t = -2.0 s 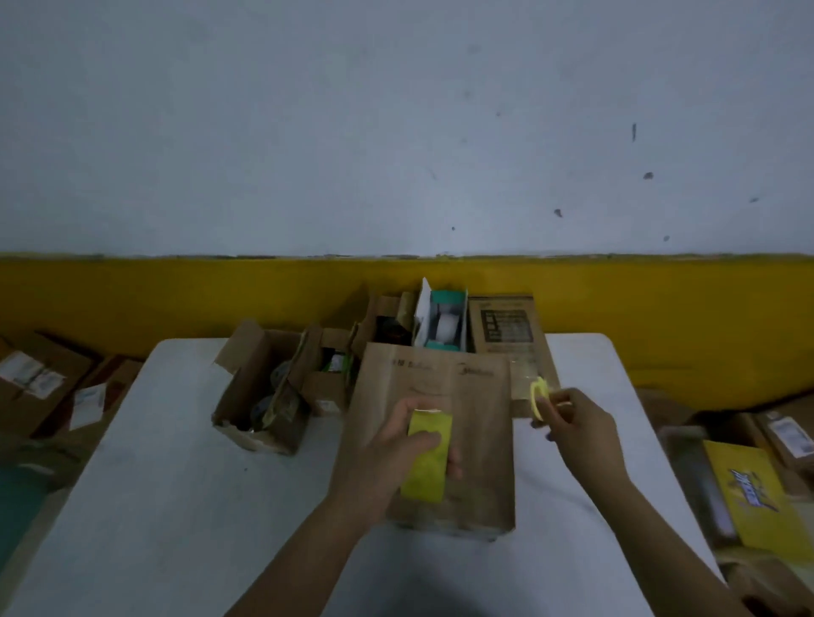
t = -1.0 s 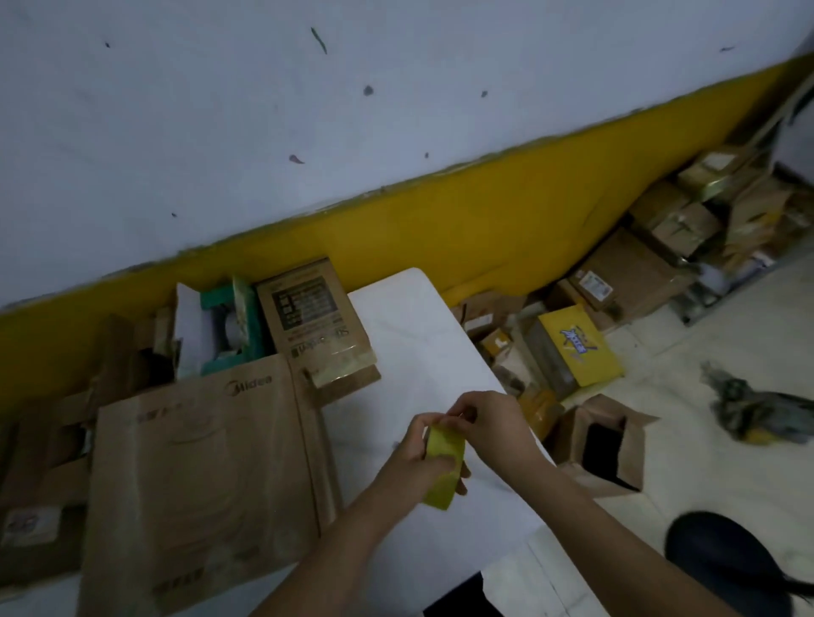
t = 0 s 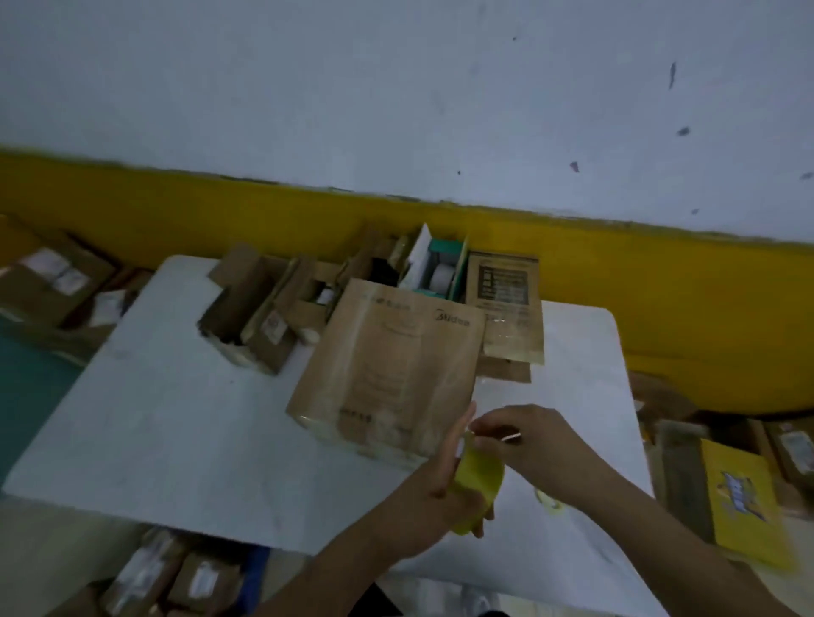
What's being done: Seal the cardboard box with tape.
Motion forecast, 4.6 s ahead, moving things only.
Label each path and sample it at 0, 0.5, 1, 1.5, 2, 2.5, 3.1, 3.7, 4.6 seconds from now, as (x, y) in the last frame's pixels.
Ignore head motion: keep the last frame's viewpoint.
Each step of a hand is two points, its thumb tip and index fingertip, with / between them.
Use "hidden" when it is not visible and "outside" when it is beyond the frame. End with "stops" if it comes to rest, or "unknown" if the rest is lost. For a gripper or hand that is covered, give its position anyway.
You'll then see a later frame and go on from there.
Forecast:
brown Midea cardboard box: (388, 373) (388, 373) (388, 373) (388, 373) (388, 373) (388, 373) (394, 373) (391, 421) (402, 429)
yellow tape roll: (477, 486) (447, 443) (319, 470) (241, 577) (258, 577) (263, 567) hidden hidden hidden
left hand: (485, 489)/(470, 402) (456, 451)/(432, 364) (332, 448)/(298, 375) (248, 534)/(216, 508) (261, 529)/(255, 532) (273, 518)/(235, 529) (304, 332)/(294, 327) (352, 348)/(295, 342) (371, 384)/(331, 363)
right hand: (473, 438)/(465, 433) (453, 402)/(450, 408) (339, 409)/(329, 402) (238, 507)/(245, 507) (262, 516)/(261, 511) (266, 513)/(299, 498) (461, 334)/(497, 324) (485, 355)/(479, 363) (397, 373)/(466, 325)

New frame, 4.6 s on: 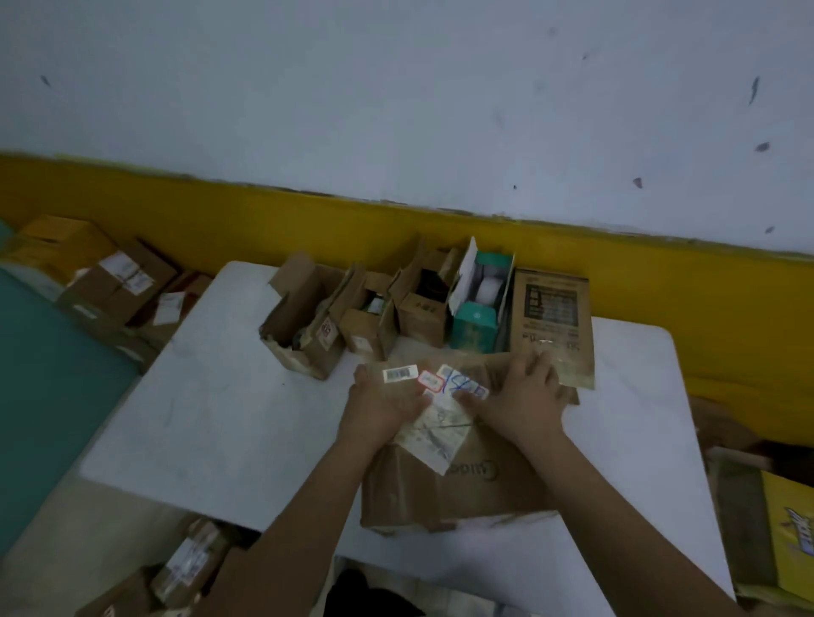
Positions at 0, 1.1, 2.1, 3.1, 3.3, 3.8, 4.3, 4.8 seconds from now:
yellow tape roll: hidden hidden (303, 572) (365, 399) (427, 386) (443, 462) (446, 453) (463, 585)
left hand: (430, 396)/(388, 373) (445, 392)/(395, 359) (303, 541)/(299, 537) (375, 365)/(382, 346) (444, 331)/(430, 314) (457, 400)/(444, 379) (450, 390)/(434, 369) (457, 517)/(394, 479)
right hand: (457, 386)/(526, 342) (459, 395)/(501, 352) (324, 559)/(300, 542) (384, 336)/(371, 338) (444, 301)/(432, 310) (442, 338)/(459, 360) (422, 369)/(430, 368) (441, 364)/(424, 330)

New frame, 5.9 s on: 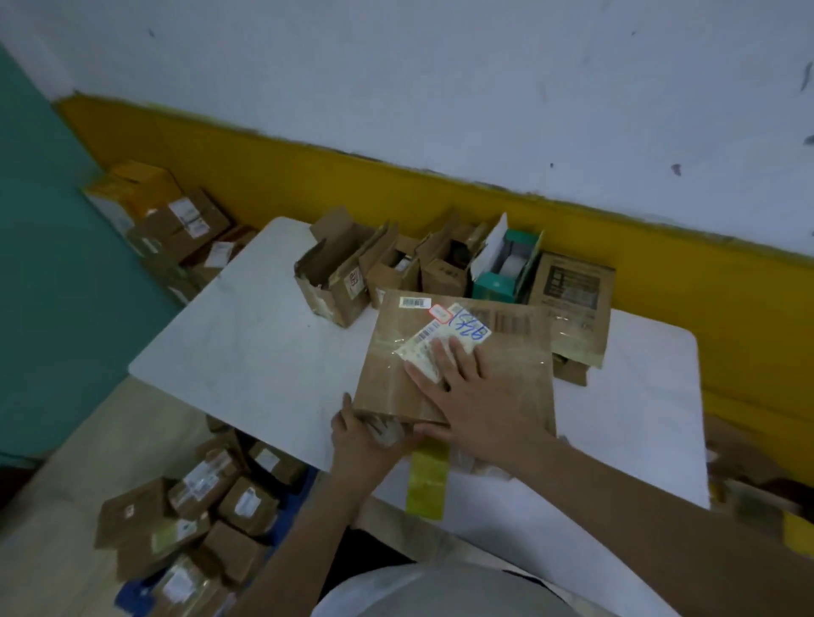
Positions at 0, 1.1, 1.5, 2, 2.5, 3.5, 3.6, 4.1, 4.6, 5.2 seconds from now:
brown Midea cardboard box: (458, 375) (420, 428) (416, 417) (417, 416) (419, 383) (443, 409) (448, 394) (455, 415) (461, 374) (479, 397)
yellow tape roll: (429, 481) (428, 341) (338, 455) (324, 513) (345, 472) (418, 361) (418, 361) (428, 298) (474, 344) (485, 532)
left hand: (422, 428)/(353, 399) (435, 313)/(429, 344) (367, 405)/(362, 440) (361, 434)/(349, 501) (347, 403)/(349, 442) (385, 319)/(334, 328) (379, 302)/(331, 309) (415, 340)/(400, 326) (411, 289)/(388, 318) (435, 311)/(415, 328)
right hand: (416, 423)/(412, 357) (438, 332)/(438, 331) (428, 321)/(429, 329) (428, 321)/(432, 330) (376, 369)/(389, 338) (487, 299)/(499, 321) (487, 281)/(507, 316) (446, 317)/(443, 296) (468, 314)/(462, 329) (478, 482)/(473, 516)

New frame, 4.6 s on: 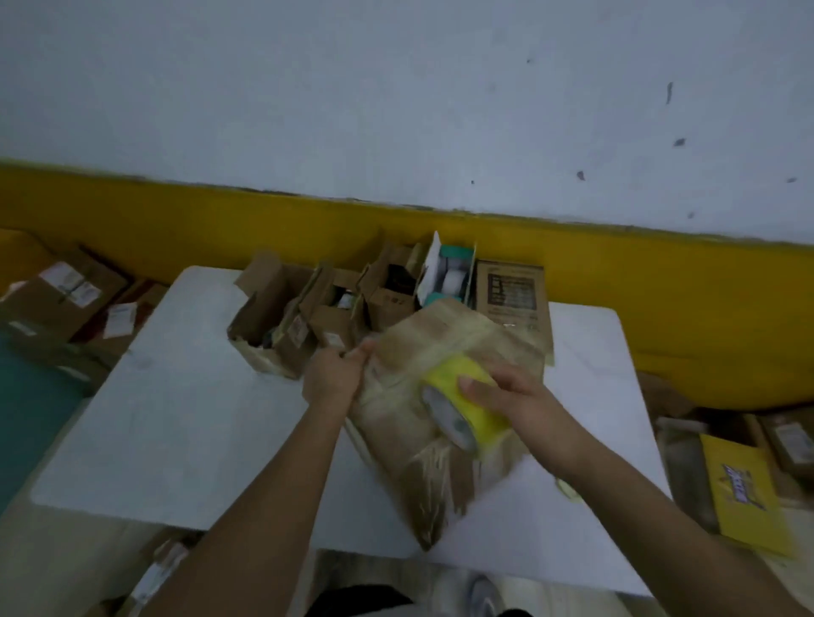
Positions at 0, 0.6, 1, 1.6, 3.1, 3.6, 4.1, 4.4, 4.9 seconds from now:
brown Midea cardboard box: (439, 413) (462, 432) (458, 427) (433, 398) (408, 423) (408, 423) (406, 420) (417, 421) (407, 402)
yellow tape roll: (463, 403) (506, 579) (489, 568) (479, 452) (458, 423) (575, 463) (572, 437) stops
left hand: (370, 338)/(354, 374) (401, 357)/(383, 377) (491, 526)/(460, 422) (460, 399)/(432, 346) (332, 395)/(333, 384) (349, 401)/(336, 366) (345, 398)/(314, 396) (345, 388)/(338, 422) (385, 345)/(364, 337)
right hand: (453, 376)/(445, 387) (489, 532)/(492, 568) (470, 526)/(473, 549) (544, 452)/(529, 447) (458, 448)/(471, 411) (538, 471)/(544, 443) (484, 416)/(499, 387) (488, 396)/(502, 375) (390, 325)/(362, 348)

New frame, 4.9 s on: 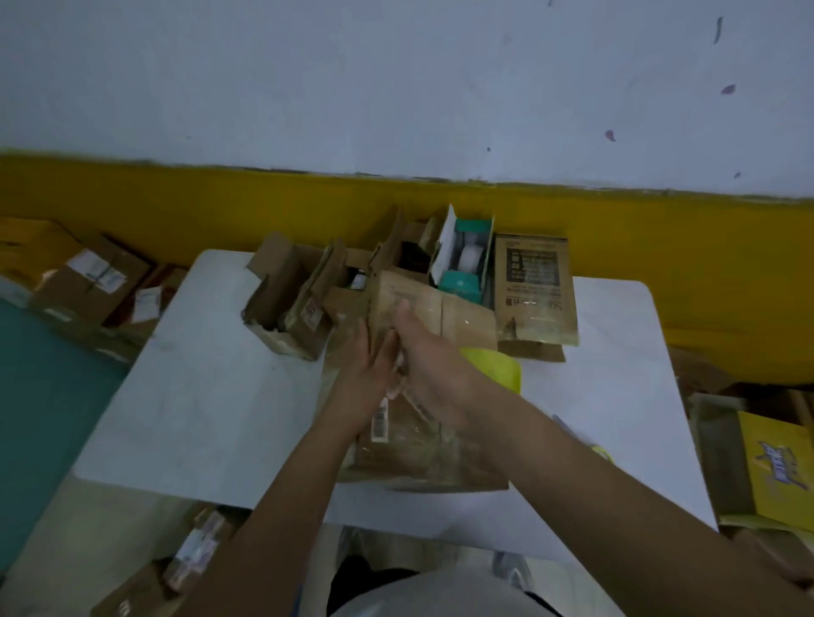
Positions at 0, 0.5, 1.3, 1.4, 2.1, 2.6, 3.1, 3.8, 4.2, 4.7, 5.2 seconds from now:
brown Midea cardboard box: (420, 388) (361, 385) (348, 383) (354, 386) stops
yellow tape roll: (492, 371) (364, 369) (439, 412) (453, 413) (454, 411) (452, 412) (467, 421) (461, 411) (471, 424) (518, 465) (535, 518)
yellow-handled scissors: (591, 448) (591, 448) (591, 448) (591, 448) (580, 448) (517, 357) (497, 349) (440, 369) (457, 376) (554, 411) (564, 416)
left hand: (394, 330)/(374, 322) (325, 363)/(294, 325) (425, 385)/(371, 343) (416, 387)/(372, 343) (472, 430)/(465, 439) (446, 391)/(415, 414) (443, 405)/(430, 400) (443, 399)/(432, 393) (450, 407)/(439, 398) (497, 439)/(495, 435) (466, 464)/(495, 465)
right hand: (396, 312)/(370, 335) (376, 389)/(384, 360) (434, 431)/(438, 386) (461, 431)/(470, 383) (586, 454)/(597, 462) (515, 360)/(511, 382) (509, 374)/(517, 353) (453, 383)/(450, 367) (467, 375)/(469, 360) (577, 415)/(578, 420) (488, 473)/(472, 463)

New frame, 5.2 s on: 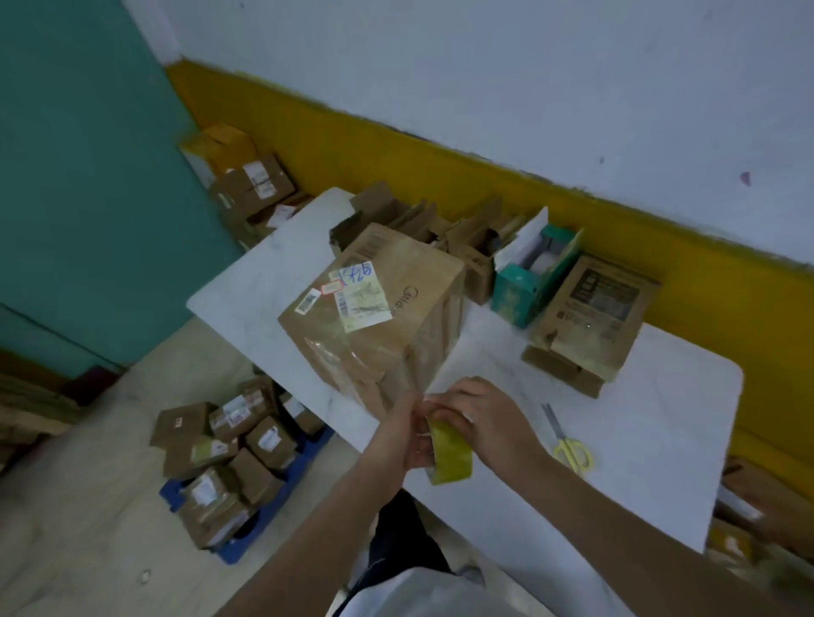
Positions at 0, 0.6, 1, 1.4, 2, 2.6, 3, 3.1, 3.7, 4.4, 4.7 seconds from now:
brown Midea cardboard box: (378, 318) (378, 318) (378, 318) (378, 318) (378, 318) (373, 309) (381, 310) (381, 311) (300, 338) (233, 164) (275, 149)
yellow tape roll: (448, 450) (365, 493) (366, 494) (374, 481) (373, 481) (363, 464) (363, 464) (363, 464) hidden hidden hidden
left hand: (424, 399)/(449, 414) (370, 474)/(344, 425) (376, 469)/(362, 456) (381, 467)/(376, 463) (395, 462)/(370, 459) (343, 280)/(329, 263) (344, 274)/(323, 294) (339, 274)/(319, 298) (224, 307)/(230, 341) (180, 140)/(174, 169) (234, 119)/(225, 140)
right hand: (435, 410)/(429, 399) (379, 444)/(375, 447) (389, 453)/(392, 462) (391, 448)/(396, 449) (402, 441)/(414, 445) (390, 328)/(414, 313) (391, 321)/(406, 335) (395, 318)/(401, 335) (333, 315)/(343, 330) (240, 156)/(263, 171) (284, 137)/(299, 160)

